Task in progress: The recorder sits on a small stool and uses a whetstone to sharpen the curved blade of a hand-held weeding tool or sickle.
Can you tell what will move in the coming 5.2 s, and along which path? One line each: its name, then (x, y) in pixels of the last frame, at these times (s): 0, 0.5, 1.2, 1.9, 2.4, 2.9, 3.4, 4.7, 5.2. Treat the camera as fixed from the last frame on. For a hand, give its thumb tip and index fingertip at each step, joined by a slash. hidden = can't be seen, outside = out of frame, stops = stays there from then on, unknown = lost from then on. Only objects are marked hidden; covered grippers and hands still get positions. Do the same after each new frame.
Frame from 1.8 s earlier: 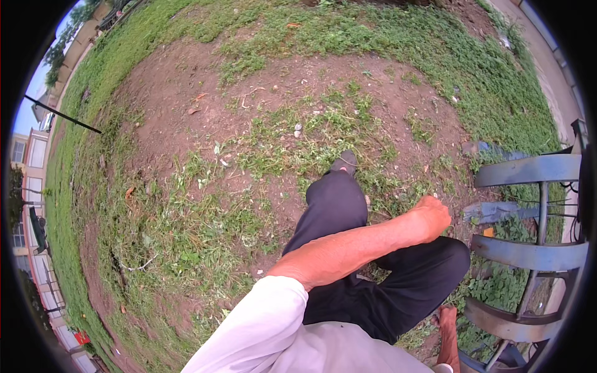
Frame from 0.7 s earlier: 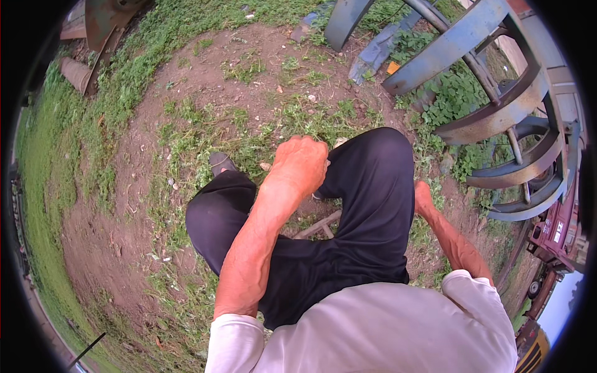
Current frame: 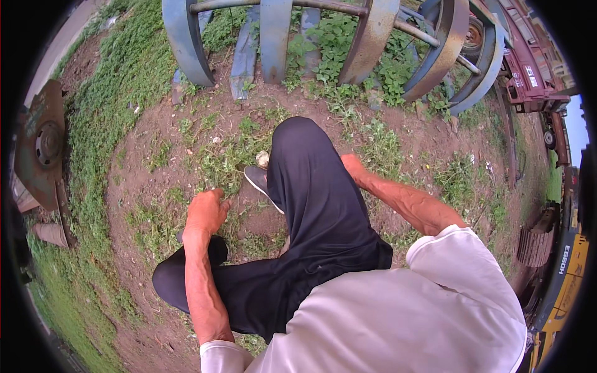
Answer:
small hand hoe with white cloth-wrapped handle: hidden (330, 175) (339, 156) (300, 69) (301, 95) (306, 111) (307, 93) (322, 87) (327, 94)
left hand: (228, 204)/(220, 199) (222, 221)/(215, 218) (202, 207)/(193, 192) (191, 211)/(181, 201) (193, 218)/(181, 206) (193, 215)/(182, 205) (195, 215)/(184, 201) (198, 200)/(186, 191) (197, 200)/(185, 192)
right hand: (333, 175)/(339, 170) (336, 185)/(339, 184) (343, 172)/(346, 171) (303, 75)/(303, 84) (301, 102)/(305, 111) (309, 123)/(314, 129) (310, 103)/(315, 110) (321, 98)/(320, 106) (323, 100)/(322, 115)

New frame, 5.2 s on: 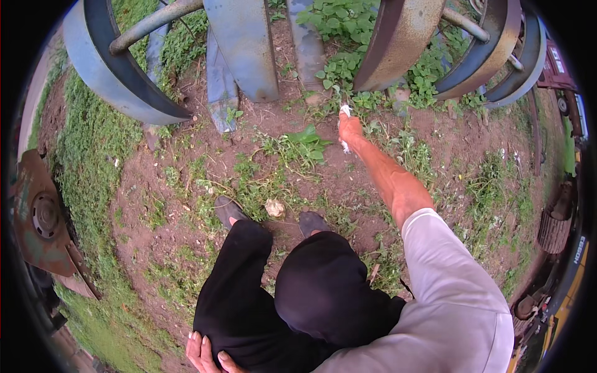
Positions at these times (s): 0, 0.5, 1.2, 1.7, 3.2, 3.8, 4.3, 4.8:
small hand hoe with white cloth-wrapped handle: (344, 101) (348, 131) (377, 177) (358, 148) (377, 210) (376, 158) (370, 208) (356, 155)
right hand: (341, 111)/(340, 128) (344, 144)/(342, 158) (373, 192)/(371, 200) (347, 160)/(350, 170) (377, 229)/(382, 232) (370, 169)/(372, 179) (367, 226)/(369, 230) (346, 169)/(348, 180)

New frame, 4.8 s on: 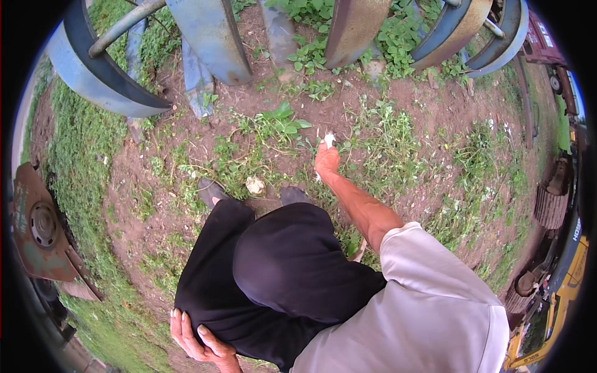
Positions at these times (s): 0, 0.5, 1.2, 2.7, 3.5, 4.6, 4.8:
small hand hoe with white cloth-wrapped handle: (330, 130) (348, 149) (375, 154) (394, 173) (412, 218) (414, 203) (413, 198)
left hand: (199, 329)/(182, 314) (198, 328)/(181, 314) (199, 329)/(182, 315) (199, 319)/(182, 306) (298, 256)/(286, 242) (320, 212)/(314, 195) (319, 211)/(312, 193)
right hand: (321, 144)/(325, 156) (346, 166)/(351, 172) (375, 167)/(372, 181) (391, 185)/(386, 199) (410, 236)/(413, 235) (418, 207)/(417, 209) (416, 202)/(417, 202)

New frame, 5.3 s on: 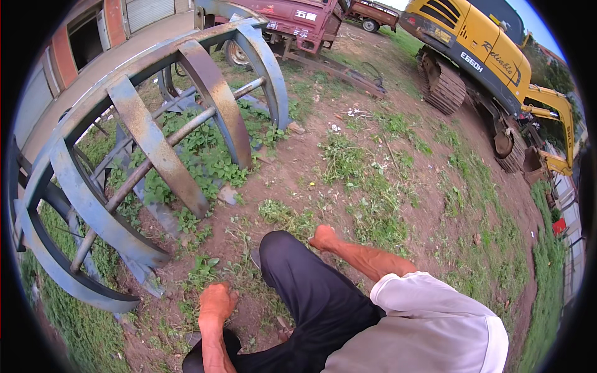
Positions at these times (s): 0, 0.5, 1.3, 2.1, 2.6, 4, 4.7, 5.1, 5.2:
small hand hoe with white cloth-wrapped handle: (311, 241) (316, 242) (324, 243) (244, 232) (188, 285) (228, 255) (265, 245) (258, 241) (252, 241)
left hand: (237, 294)/(226, 291) (261, 295)/(252, 289) (250, 292)/(239, 289) (215, 259)/(223, 250) (147, 284)/(166, 267) (219, 261)/(228, 254) (263, 277)/(273, 279) (255, 275)/(263, 275) (252, 276)/(260, 275)
right hand: (313, 240)/(320, 242) (306, 245)/(314, 242) (335, 242)/(330, 244) (279, 260)/(273, 248) (235, 295)/(219, 278) (230, 257)/(227, 254) (271, 200)/(256, 212) (265, 197)/(243, 208) (268, 196)/(244, 206)

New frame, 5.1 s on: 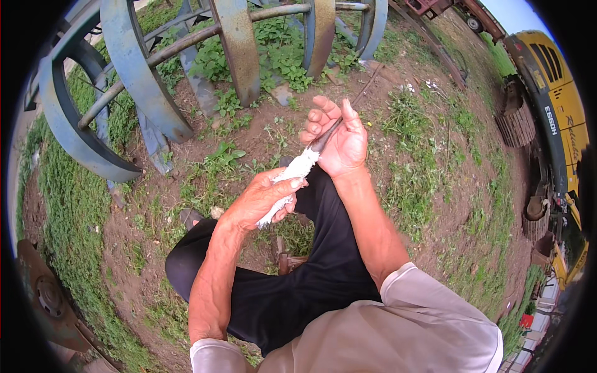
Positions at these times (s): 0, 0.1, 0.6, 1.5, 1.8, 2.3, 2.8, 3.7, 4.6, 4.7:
small hand hoe with white cloth-wrapped handle: (320, 144) (313, 141) (301, 139) (291, 148) (290, 148) (277, 142) (269, 141) (268, 136) (259, 135) (262, 135)
left hand: (299, 181)/(304, 185) (296, 180)/(301, 184) (290, 179)/(291, 180) (297, 196)/(291, 191) (297, 197)/(291, 193) (285, 185)/(278, 182) (278, 183)/(274, 181) (282, 184)/(276, 178) (270, 179)/(268, 175) (271, 177)/(268, 173)
right hand: (349, 102)/(321, 100) (352, 103)/(320, 101) (338, 108)/(309, 104) (315, 107)/(289, 127) (315, 107)/(289, 127) (292, 113)/(272, 126) (277, 125)/(263, 137) (268, 127)/(264, 142) (255, 137)/(258, 155) (254, 140)/(259, 157)

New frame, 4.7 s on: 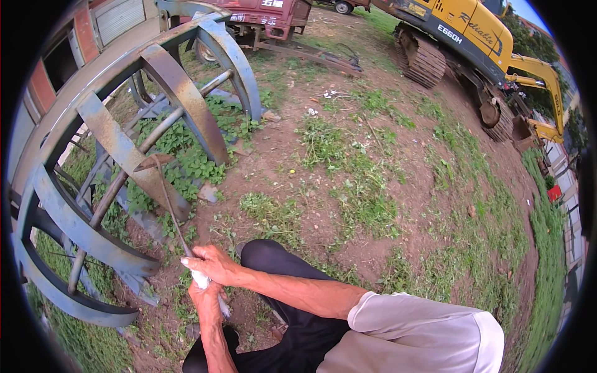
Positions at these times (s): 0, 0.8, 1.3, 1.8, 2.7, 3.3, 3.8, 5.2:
left hand: (216, 280)/(213, 277) (218, 274)/(220, 271) (217, 274)/(217, 268) (217, 273)/(217, 267) (217, 269)/(212, 260) stops
right hand: (184, 263)/(197, 270) (191, 278)/(199, 275) (190, 278)/(196, 273) (189, 279)/(196, 274) (189, 272)/(194, 270) stops

